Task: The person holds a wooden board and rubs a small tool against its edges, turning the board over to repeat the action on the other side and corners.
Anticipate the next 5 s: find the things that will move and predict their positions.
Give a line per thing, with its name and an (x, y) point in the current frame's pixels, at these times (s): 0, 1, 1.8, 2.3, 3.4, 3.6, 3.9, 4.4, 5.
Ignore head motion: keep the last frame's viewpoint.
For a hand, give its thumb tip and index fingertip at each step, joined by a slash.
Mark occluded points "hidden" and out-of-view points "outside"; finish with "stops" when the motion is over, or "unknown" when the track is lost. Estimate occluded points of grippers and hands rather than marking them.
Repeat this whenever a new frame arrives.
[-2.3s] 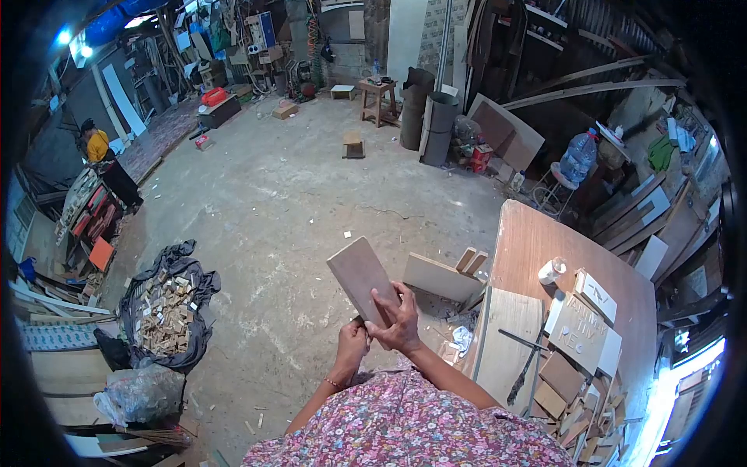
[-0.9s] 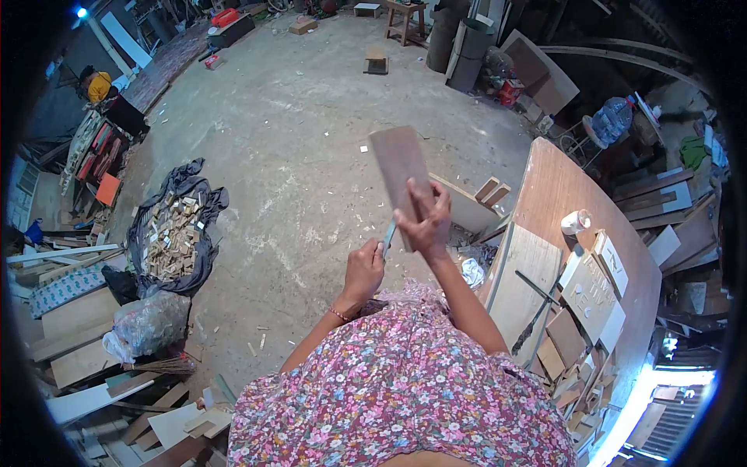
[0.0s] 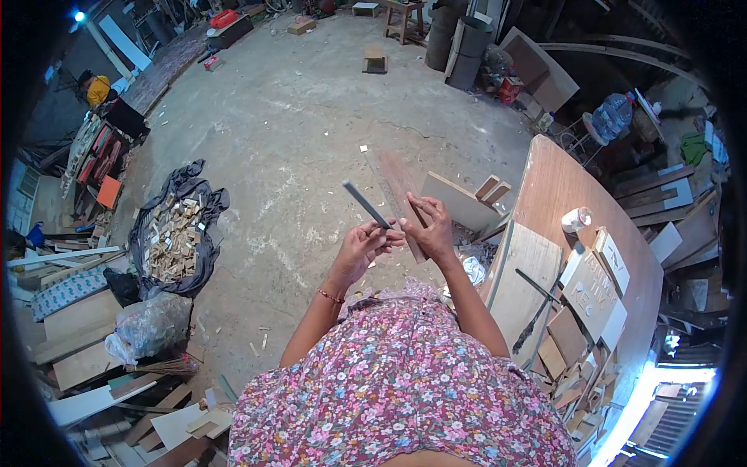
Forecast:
small rectangular wooden board: (403, 201) (405, 186) (401, 191) (418, 178) (404, 195) (418, 179) (410, 186) (419, 181) (419, 181)
thin flat metal tool: (369, 208) (393, 249) (394, 256) (403, 257) (397, 260) stops
left hand: (381, 229)/(394, 218) (388, 229)/(396, 216) (392, 223)/(398, 216) (400, 231)/(407, 223) (399, 229)/(407, 224) (401, 234)/(411, 236) (403, 234)/(412, 236) (402, 237)/(411, 240) (400, 237)/(410, 233)
right hand: (402, 224)/(411, 195) (397, 212)/(416, 186) (394, 214)/(412, 189) (408, 199)/(428, 178) (397, 216)/(415, 189) (407, 199)/(427, 176) (400, 212)/(418, 183) (407, 206)/(427, 177) (406, 210)/(425, 181)

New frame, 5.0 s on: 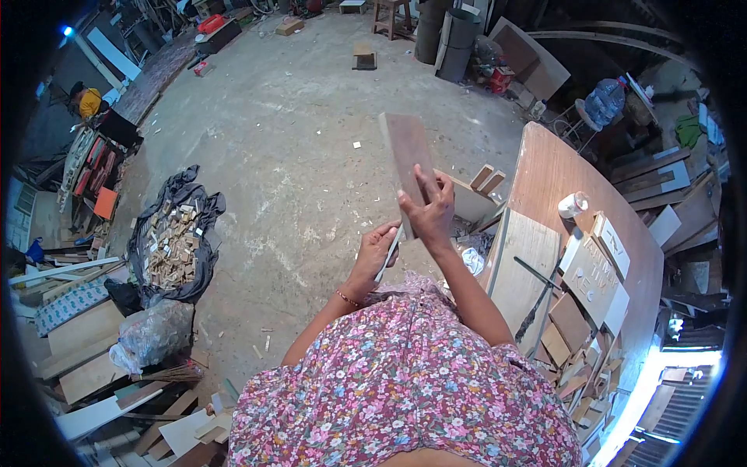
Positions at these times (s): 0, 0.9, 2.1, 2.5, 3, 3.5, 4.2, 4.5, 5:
small rectangular wooden board: (410, 172) (408, 171) (416, 164) (413, 166) (418, 162) (417, 169) (412, 180) (404, 190) (398, 193)
thin flat metal tool: (390, 252) (391, 252) (392, 251) (395, 249) (398, 249) (398, 240) (394, 235) (388, 242) (389, 245)
left hand: (393, 228)/(403, 225) (394, 229)/(401, 221) (394, 229)/(402, 221) (393, 229)/(399, 220) (400, 230)/(405, 217) (406, 239)/(405, 221) (399, 240)/(401, 222) (398, 241)/(396, 223) (394, 249)/(395, 229)
right hand: (397, 201)/(415, 171) (398, 197)/(417, 170) (405, 188)/(424, 162) (400, 188)/(422, 165) (405, 182)/(427, 161) (406, 193)/(425, 168) (402, 204)/(421, 176) (398, 212)/(415, 183) (390, 220)/(405, 190)

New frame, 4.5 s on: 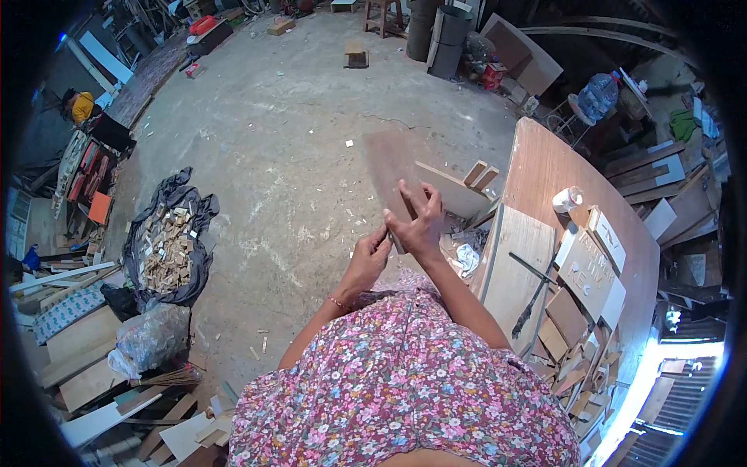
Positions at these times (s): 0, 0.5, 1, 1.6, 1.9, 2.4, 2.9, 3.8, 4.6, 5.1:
small rectangular wooden board: (396, 188) (390, 191) (402, 183) (405, 175) (407, 173) (408, 171) (405, 169) (411, 161) (414, 155) (394, 169)
thin flat metal tool: (382, 241) (382, 243) (387, 245) (386, 247) (387, 243) (388, 240) (387, 240) (391, 231) (393, 229) (382, 236)
left hand: (391, 239)/(389, 221) (387, 247)/(388, 228) (389, 255)/(387, 233) (390, 257)/(387, 232) (390, 256)/(387, 230) (392, 253)/(391, 230) (391, 253)/(392, 230) (392, 247)/(397, 225) (391, 250)/(388, 224) (389, 218)/(396, 224)
right hand: (391, 210)/(407, 181) (383, 218)/(398, 188) (391, 207)/(407, 179) (395, 199)/(414, 173) (394, 198)/(411, 170) (398, 194)/(416, 167) (396, 193)/(414, 165) (400, 185)/(420, 158) (408, 172)/(424, 151) (406, 182)/(398, 172)

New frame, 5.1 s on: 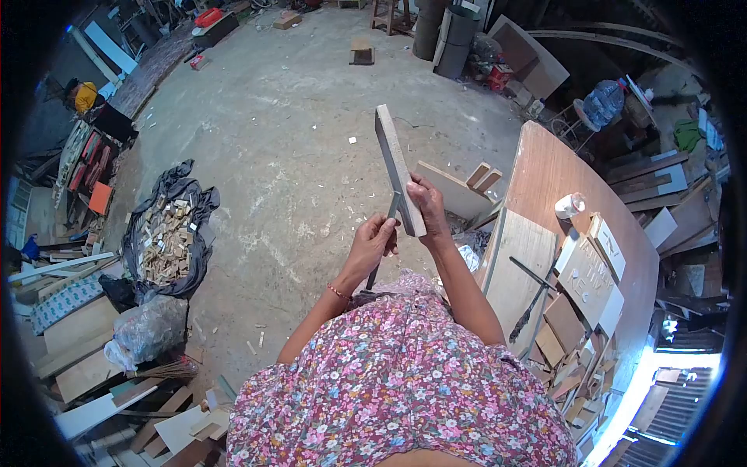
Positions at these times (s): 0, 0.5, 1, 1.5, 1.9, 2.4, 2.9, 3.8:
small rectangular wooden board: (398, 170) (390, 183) (373, 189) (370, 194) (363, 202) (362, 194) (357, 200) (359, 202)
thin flat metal tool: (384, 237) (374, 212) (354, 258) (357, 261) (358, 248) (360, 250) (343, 262) (351, 238)
left hand: (391, 219)/(398, 226) (379, 213)/(385, 211) (383, 242)/(382, 239) (378, 246)/(381, 245) (365, 246)/(371, 246) (370, 248)/(373, 248) (364, 242)/(368, 244) (361, 234)/(364, 235)
right hand: (410, 184)/(402, 173) (405, 203)/(397, 180) (380, 215)/(387, 185) (374, 219)/(383, 189) (366, 228)/(372, 196) (366, 219)/(373, 188) (362, 223)/(368, 191) (366, 227)/(373, 198)

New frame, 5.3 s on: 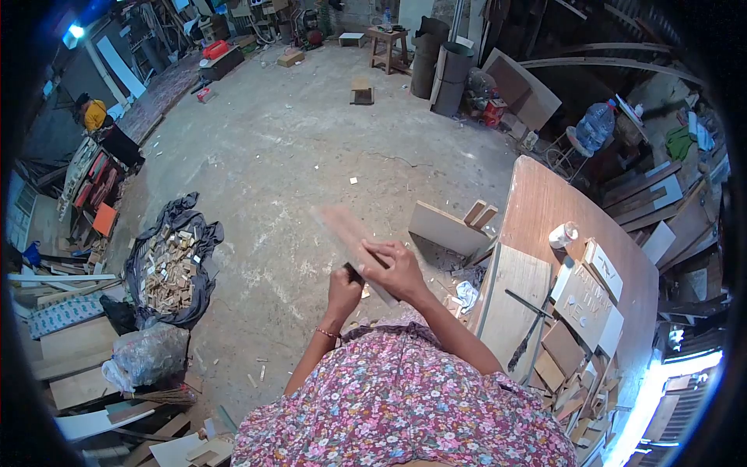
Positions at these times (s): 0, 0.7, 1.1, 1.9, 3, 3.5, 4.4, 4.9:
thin flat metal tool: (349, 277) (360, 277) (366, 280) (357, 278) (339, 295) (331, 291) (338, 297) (333, 298)
right hand: (362, 272)/(366, 244) (366, 264)/(374, 240) (367, 259)/(374, 236) (364, 262)/(371, 240) (376, 259)/(378, 244) (372, 267)/(378, 247) (371, 264)/(379, 244) (367, 272)/(375, 251)

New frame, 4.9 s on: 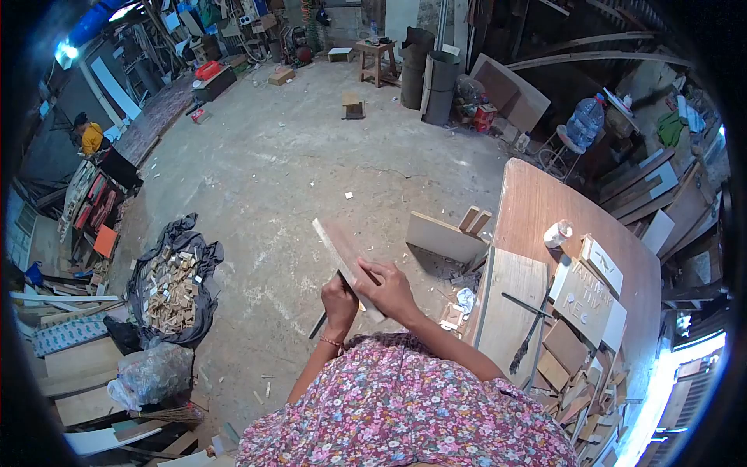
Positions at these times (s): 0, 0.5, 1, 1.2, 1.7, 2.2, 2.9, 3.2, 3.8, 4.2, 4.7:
small rectangular wooden board: (349, 269) (352, 266) (352, 267) (361, 250) (359, 253) (362, 252) (353, 268) (361, 251) (355, 263) stops
left hand: (351, 279)/(352, 277) (349, 279)/(349, 280) (349, 277)/(350, 277) (368, 287)/(369, 285) (370, 288)/(371, 285) (369, 288)/(371, 284) (351, 278)/(352, 276) (367, 285)/(367, 285) (356, 278)/(357, 278) stops
right hand: (357, 282)/(365, 262) (359, 280)/(368, 260) (358, 278)/(365, 259) (367, 259)/(374, 246) (365, 263)/(372, 248) (364, 262)/(371, 248) (357, 278)/(365, 259) (366, 259)/(373, 248) (360, 277)/(369, 257) (363, 269)/(372, 254) (361, 275)/(369, 257)

